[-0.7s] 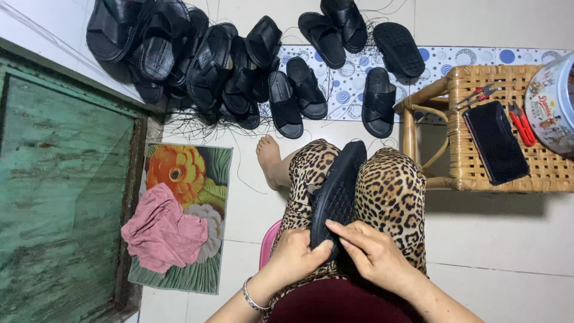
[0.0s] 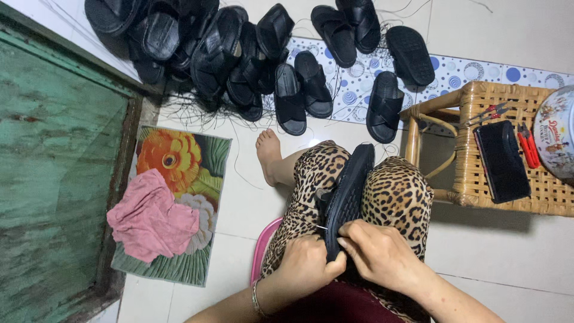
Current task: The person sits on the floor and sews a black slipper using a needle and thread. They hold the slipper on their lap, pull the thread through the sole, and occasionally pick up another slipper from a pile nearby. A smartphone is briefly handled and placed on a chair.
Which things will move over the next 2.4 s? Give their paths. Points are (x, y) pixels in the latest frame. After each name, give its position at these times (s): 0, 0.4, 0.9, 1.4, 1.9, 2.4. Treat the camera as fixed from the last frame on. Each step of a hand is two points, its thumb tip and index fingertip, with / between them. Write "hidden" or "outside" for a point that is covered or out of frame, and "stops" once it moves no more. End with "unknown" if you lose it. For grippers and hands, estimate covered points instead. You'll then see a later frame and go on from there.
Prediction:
black slipper: (348, 199) (352, 211) (354, 212) (355, 212) (352, 203) (355, 204)
sewing needle (awl): (319, 227) (337, 233) (336, 234) hidden hidden hidden
left hand: (342, 254)/(325, 254) (336, 240)/(333, 255) (327, 233)/(332, 230) (341, 246)/(344, 231) (356, 251)/(343, 202) (359, 256)/(350, 205)
right hand: (341, 243)/(344, 237) (362, 253)/(364, 232) (363, 253)/(362, 232) (382, 263)/(359, 239) (409, 273)/(395, 235) (413, 257)/(403, 265)

